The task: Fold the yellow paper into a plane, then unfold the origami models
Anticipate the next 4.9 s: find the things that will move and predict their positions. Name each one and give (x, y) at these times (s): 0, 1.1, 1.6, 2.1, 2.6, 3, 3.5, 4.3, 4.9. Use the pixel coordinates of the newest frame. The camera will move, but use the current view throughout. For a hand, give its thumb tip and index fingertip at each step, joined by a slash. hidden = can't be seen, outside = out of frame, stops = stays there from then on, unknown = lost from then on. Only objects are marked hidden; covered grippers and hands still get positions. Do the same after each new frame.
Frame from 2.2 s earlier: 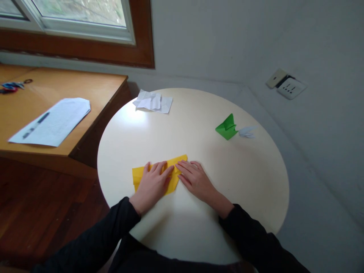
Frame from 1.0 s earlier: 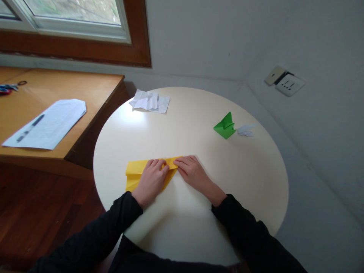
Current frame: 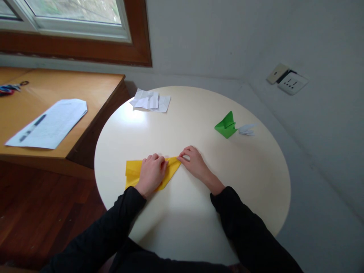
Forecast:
yellow folded paper plane: (151, 172) (149, 175) (149, 177) (150, 176) (150, 176) (148, 177) (148, 175) (149, 176) (148, 181)
left hand: (166, 161)/(164, 167) (174, 178)/(173, 164) (182, 182)/(173, 164) (182, 182)/(172, 164) (180, 180)/(172, 163) (179, 182)/(172, 163) (162, 182)/(162, 165) (141, 191)/(135, 171) (140, 197)/(146, 177)
right hand: (178, 157)/(179, 159) (178, 155)/(179, 158) (179, 153)/(180, 157) (180, 153)/(179, 156) (180, 153)/(180, 156) (178, 168)/(170, 159) (178, 167)/(168, 159) (179, 167)/(168, 159) (171, 182)/(165, 164)

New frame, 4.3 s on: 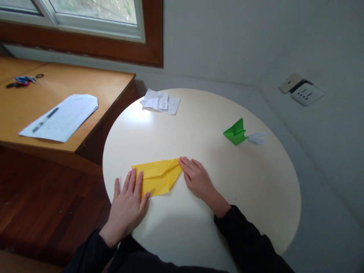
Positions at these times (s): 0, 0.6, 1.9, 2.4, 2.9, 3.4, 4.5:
yellow folded paper plane: (156, 177) (155, 182) (174, 181) (187, 199) (186, 192) (191, 175) (191, 172)
left hand: (147, 191)/(142, 171) (146, 198)/(153, 178) (170, 181)/(178, 180) (172, 181)/(173, 167) (171, 173)/(169, 170) (167, 167)/(165, 167) (171, 173)/(167, 175)
right hand: (186, 171)/(175, 161) (177, 185)/(173, 167) (189, 181)/(184, 166) (190, 181)/(189, 183) (193, 172)/(185, 165) (186, 189)/(175, 173) (189, 176)/(181, 168)

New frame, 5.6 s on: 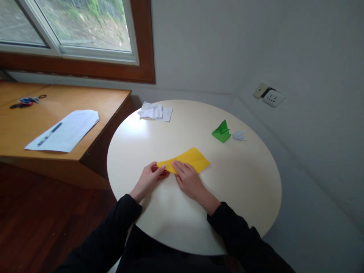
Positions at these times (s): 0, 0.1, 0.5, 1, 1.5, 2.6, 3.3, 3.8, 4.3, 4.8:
yellow folded paper plane: (185, 162) (184, 161) (185, 160) (185, 159) (178, 165) (180, 160) (178, 159) stops
left hand: (168, 165)/(164, 169) (167, 164)/(163, 170) (166, 166)/(163, 165) (170, 178)/(176, 172) (171, 174)/(173, 169) (169, 168)/(169, 171) (166, 161)/(166, 165) (166, 160)/(167, 165) (166, 159)/(166, 164) (166, 161)/(173, 155)
right hand: (177, 174)/(171, 164) (177, 175)/(171, 164) (176, 176)/(169, 165) (172, 175)/(168, 166) (191, 171)/(183, 167) (199, 165)/(197, 162) (196, 156)/(197, 162) (196, 154)/(198, 160) (196, 155)/(197, 159) (196, 155)/(196, 157)

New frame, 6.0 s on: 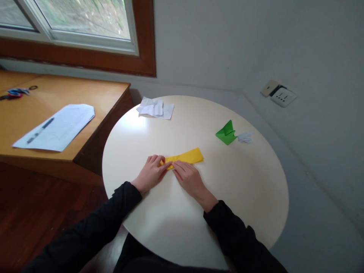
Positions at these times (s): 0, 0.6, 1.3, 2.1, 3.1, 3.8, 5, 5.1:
yellow folded paper plane: (181, 159) (181, 150) (183, 156) (186, 158) stops
left hand: (167, 168)/(172, 165) (172, 164)/(170, 167) (171, 164)/(171, 169) (172, 166)/(172, 169) (169, 162)/(168, 168) (170, 160)/(164, 165) (168, 158)/(159, 164) (168, 158)/(158, 164)
right hand: (174, 169)/(169, 165) (177, 164)/(171, 157) (176, 163)/(169, 161) (177, 165)/(171, 164) (177, 162)/(178, 166) (179, 158)/(182, 163) stops

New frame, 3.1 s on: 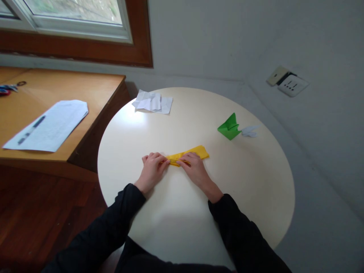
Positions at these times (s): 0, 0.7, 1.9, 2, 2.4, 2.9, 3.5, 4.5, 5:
yellow folded paper plane: (184, 156) (185, 157) (184, 157) (184, 157) (185, 157) (185, 157) (194, 141) (198, 135) (203, 139)
left hand: (168, 161)/(167, 166) (169, 158)/(164, 163) (167, 156)/(158, 163) (168, 156)/(157, 163) (166, 156)/(157, 161) (160, 151)/(162, 154) (175, 153)/(171, 156) (204, 163)/(202, 162) (205, 166)/(203, 164)
right hand: (177, 160)/(178, 164) (179, 155)/(182, 161) (177, 157)/(180, 161) (177, 157)/(180, 160) (178, 158)/(182, 159) (181, 160)/(181, 159) (197, 159)/(202, 156) (207, 154)/(210, 148) (211, 153)/(212, 149)

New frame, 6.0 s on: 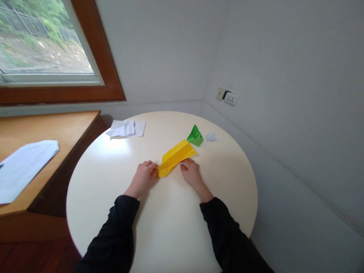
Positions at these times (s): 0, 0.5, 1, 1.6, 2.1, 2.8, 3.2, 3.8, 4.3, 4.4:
yellow folded paper plane: (176, 157) (175, 163) (178, 167) (173, 169) (175, 167) (179, 164) (179, 164) (177, 165) (179, 167) (180, 166)
left hand: (155, 170)/(159, 172) (157, 172)/(161, 173) (158, 173)/(163, 173) (162, 172)/(164, 176) (162, 173)/(163, 175) (162, 174)/(168, 161) (164, 175)/(167, 165) (163, 172)/(164, 170) (163, 172)/(164, 167) (163, 173)/(164, 166)
right hand: (182, 165)/(178, 163) (180, 172)/(172, 153) (174, 165)/(171, 166) (171, 167)/(170, 165) (180, 167)/(178, 168) (177, 182)/(170, 177) (175, 183)/(168, 176) (171, 188)/(165, 182) (183, 150)/(181, 141) (182, 153)/(179, 145)

